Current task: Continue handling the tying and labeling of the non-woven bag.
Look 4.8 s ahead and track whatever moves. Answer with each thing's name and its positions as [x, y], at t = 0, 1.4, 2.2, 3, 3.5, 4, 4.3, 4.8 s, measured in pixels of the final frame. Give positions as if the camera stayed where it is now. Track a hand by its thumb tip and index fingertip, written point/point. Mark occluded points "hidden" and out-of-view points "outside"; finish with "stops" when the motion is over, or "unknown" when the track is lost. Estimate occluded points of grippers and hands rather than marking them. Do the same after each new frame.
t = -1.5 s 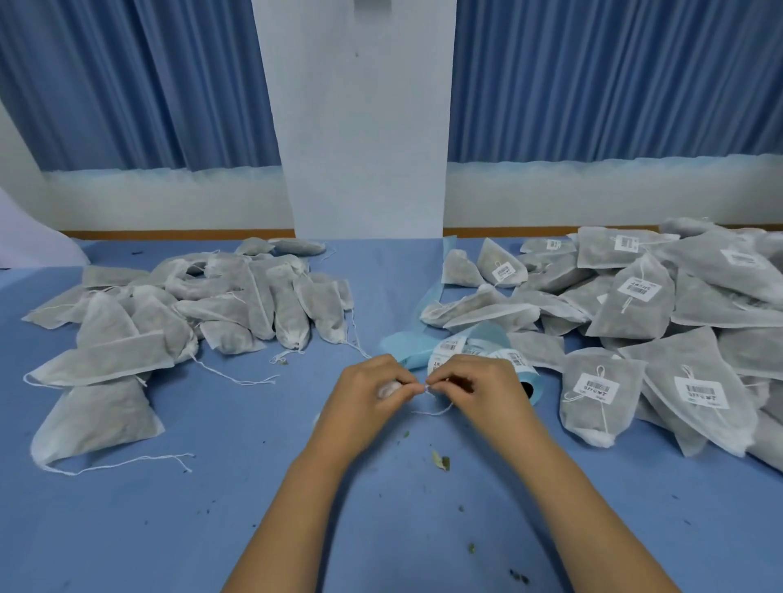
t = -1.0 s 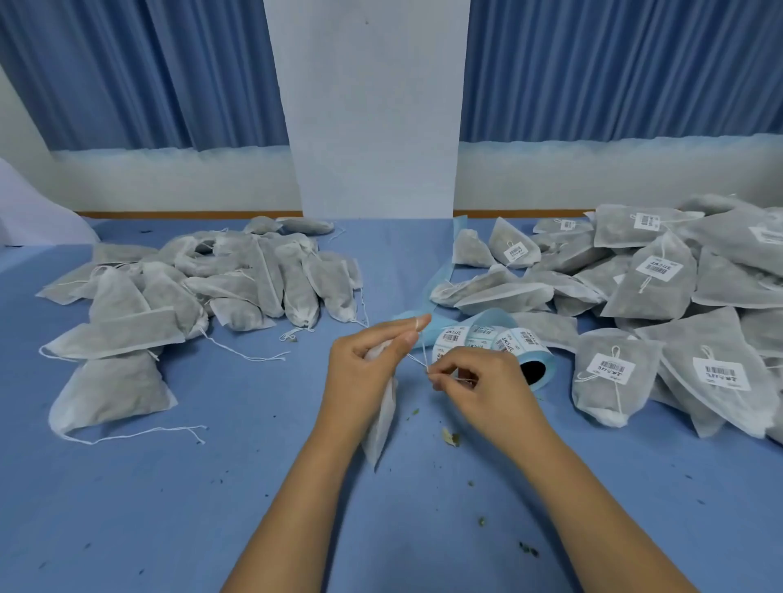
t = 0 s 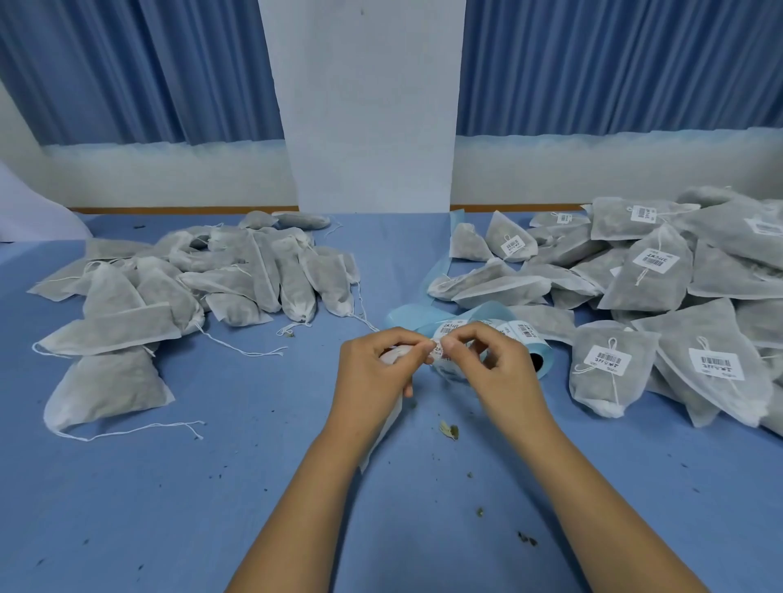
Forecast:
white non-woven drawstring bag: [389, 413] [383, 415] [399, 370] [393, 338] [432, 337] [368, 347] [375, 353] [412, 343]
blue roll of barcode labels: [519, 345] [519, 345] [519, 345] [515, 345] [517, 348] [517, 347] [488, 335] [519, 344]
white barcode sticker: hidden [447, 352] hidden [442, 353] [440, 365] [373, 314] [375, 313] [429, 338]
left hand: [430, 341]/[436, 349] [416, 339]/[439, 363] [385, 321]/[398, 324] [375, 337]/[398, 333] [437, 354]/[436, 348] [352, 317]/[363, 311] [358, 308]/[362, 302] [420, 340]/[423, 335]
right hand: [439, 343]/[440, 352] [508, 317]/[501, 318] [416, 373]/[414, 377] [449, 353]/[461, 346] [445, 357]/[435, 358] [451, 355]/[447, 355] [474, 334]/[477, 322] [447, 342]/[436, 356]

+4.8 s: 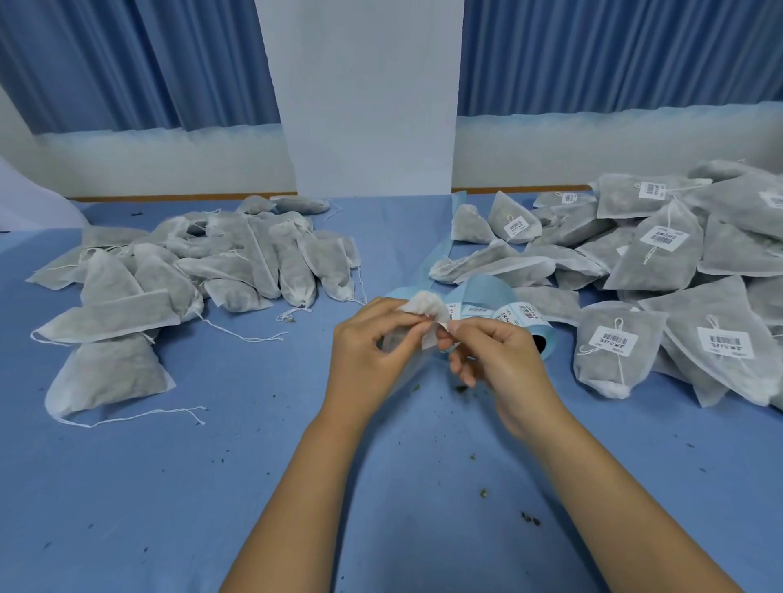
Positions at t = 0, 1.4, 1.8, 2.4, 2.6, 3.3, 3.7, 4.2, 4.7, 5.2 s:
white non-woven drawstring bag: [414, 325] [426, 364] [432, 356] [417, 355] [420, 357] [440, 355] [511, 343] [599, 345] [644, 238] [679, 171]
white barcode sticker: [431, 320] [433, 338] [440, 337] [433, 348] [442, 344] [448, 333] [550, 316] [639, 319] [684, 235] [676, 194]
left hand: [421, 323]/[424, 317] [440, 360]/[454, 305] [425, 330]/[433, 275] [407, 327]/[427, 286] [404, 328]/[425, 288] [445, 321]/[429, 282] [574, 320]/[542, 281] [702, 357]/[671, 335] outside/[712, 229] [538, 298]/[550, 299]
right hand: [449, 323]/[437, 338] [435, 340]/[449, 350] [441, 332]/[457, 353] [435, 341]/[450, 361] [434, 340]/[457, 355] [454, 325]/[463, 336] [578, 324]/[581, 321] [728, 421]/[698, 405] outside [517, 306]/[512, 298]

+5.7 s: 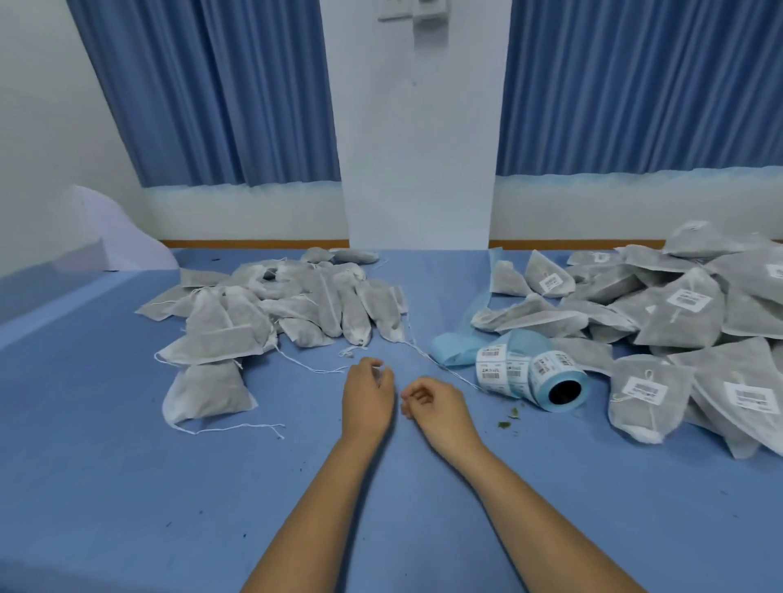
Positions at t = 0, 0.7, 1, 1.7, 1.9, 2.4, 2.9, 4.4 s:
white non-woven drawstring bag: [354, 314] [397, 339] [416, 344] [441, 398] [445, 395] [385, 394] [433, 404] [433, 414]
left hand: [382, 369]/[382, 366] [387, 339]/[415, 336] [437, 349]/[451, 364] [467, 372]/[468, 383] [460, 359]/[468, 356] [470, 395]/[475, 399] [453, 356]/[458, 364] [460, 367]/[470, 369]
right hand: [418, 403]/[403, 400] [416, 374]/[426, 364] [449, 365]/[441, 370] [500, 353]/[499, 355] [471, 370]/[470, 376] [479, 366]/[478, 372] [467, 368]/[466, 373] [486, 355]/[485, 362]

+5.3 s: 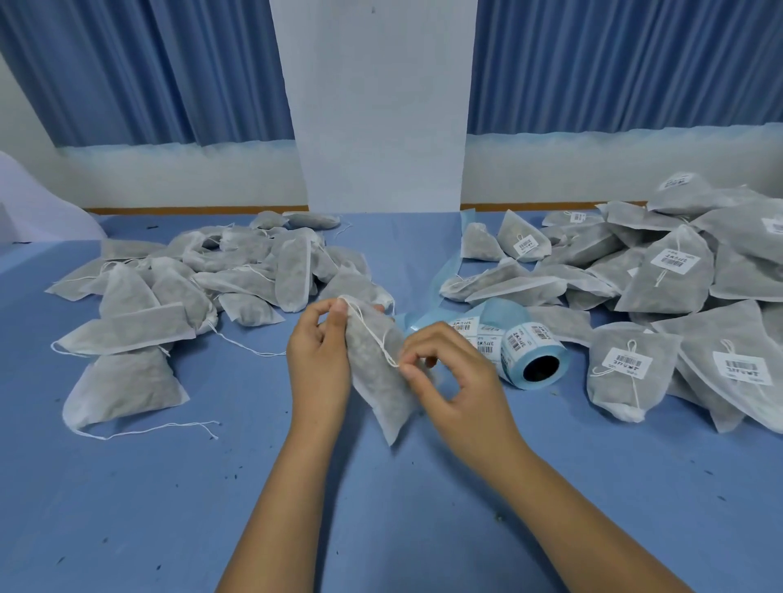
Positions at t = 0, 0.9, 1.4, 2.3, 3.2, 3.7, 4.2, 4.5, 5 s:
white non-woven drawstring bag: [379, 369] [387, 351] [418, 321] [355, 346] [409, 349] [415, 360] [421, 365] [420, 362] [504, 361]
blue roll of barcode labels: [532, 356] [509, 339] [537, 352] stops
white barcode sticker: hidden [460, 351] [436, 364] [361, 315] [447, 342] [419, 356] [427, 344] [425, 347] [521, 349]
left hand: [335, 300]/[350, 310] [393, 336]/[368, 309] [430, 343]/[442, 332] [334, 317]/[350, 310] [417, 333]/[424, 319] [436, 353]/[428, 300] [449, 357]/[428, 297] [429, 348]/[418, 291] [542, 306]/[529, 299]
right hand: [405, 365]/[403, 371] [474, 337]/[491, 329] [442, 349]/[438, 347] [446, 359]/[440, 359] [458, 332]/[455, 354] [428, 344]/[435, 364] [431, 345]/[451, 359] [438, 336]/[467, 348] [556, 358]/[566, 364]

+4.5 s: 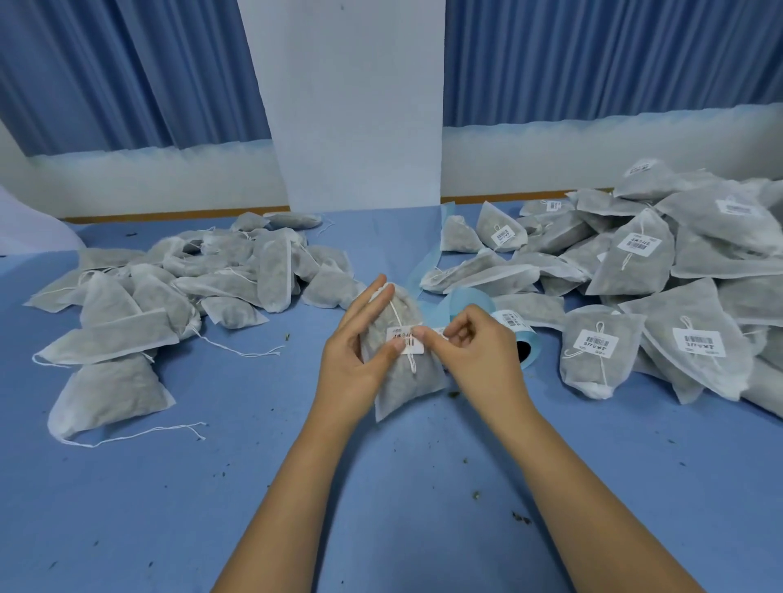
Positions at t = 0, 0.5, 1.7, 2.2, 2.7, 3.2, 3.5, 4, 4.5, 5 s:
white non-woven drawstring bag: [405, 355] [486, 349] [733, 197] stops
white non-woven drawstring bag: [333, 290] [333, 290] [333, 290] [333, 290] [333, 290] [327, 283] [343, 309] [380, 336] [378, 402] [374, 396]
white barcode sticker: [406, 340] [497, 336] hidden outside outside outside outside outside hidden hidden
left hand: [405, 340]/[392, 286] [506, 293]/[494, 288] outside/[743, 237] [592, 301]/[635, 299] [351, 342]/[368, 338] [346, 306]/[357, 294] [338, 305]/[341, 312] [385, 330]/[401, 320] [401, 335]/[402, 349] [402, 352]/[409, 347]
right hand: [413, 328]/[442, 338] [522, 342]/[532, 347] outside [577, 335]/[555, 325] [364, 368]/[349, 369] [374, 373]/[355, 371] [360, 332]/[357, 310] [406, 337]/[400, 344] [467, 301]/[465, 304] [415, 334]/[416, 344]

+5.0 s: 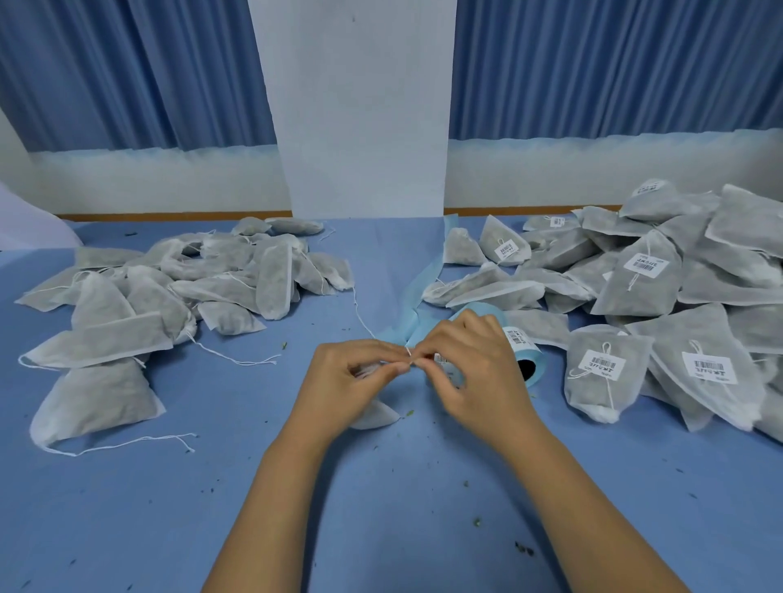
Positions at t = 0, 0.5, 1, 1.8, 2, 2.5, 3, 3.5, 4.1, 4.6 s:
white non-woven drawstring bag: [373, 413] [385, 404] [391, 416] [395, 431] [383, 429] [378, 430] [377, 374] [392, 370] [383, 359] [409, 339]
left hand: [403, 367]/[411, 362] [394, 342]/[397, 348] [401, 347]/[406, 354] [405, 341]/[414, 356] [394, 340]/[404, 352] [398, 378]/[381, 389] [360, 338]/[372, 348] [401, 340]/[363, 310] [376, 360]/[405, 356] [417, 367]/[420, 347]
right hand: [418, 349]/[419, 359] [404, 359]/[403, 367] [408, 344]/[410, 357] [433, 332]/[432, 342] [466, 319]/[460, 321] [463, 317]/[460, 319] [396, 378]/[393, 380] [401, 371]/[403, 371] [452, 373]/[450, 376] [431, 364]/[429, 369]

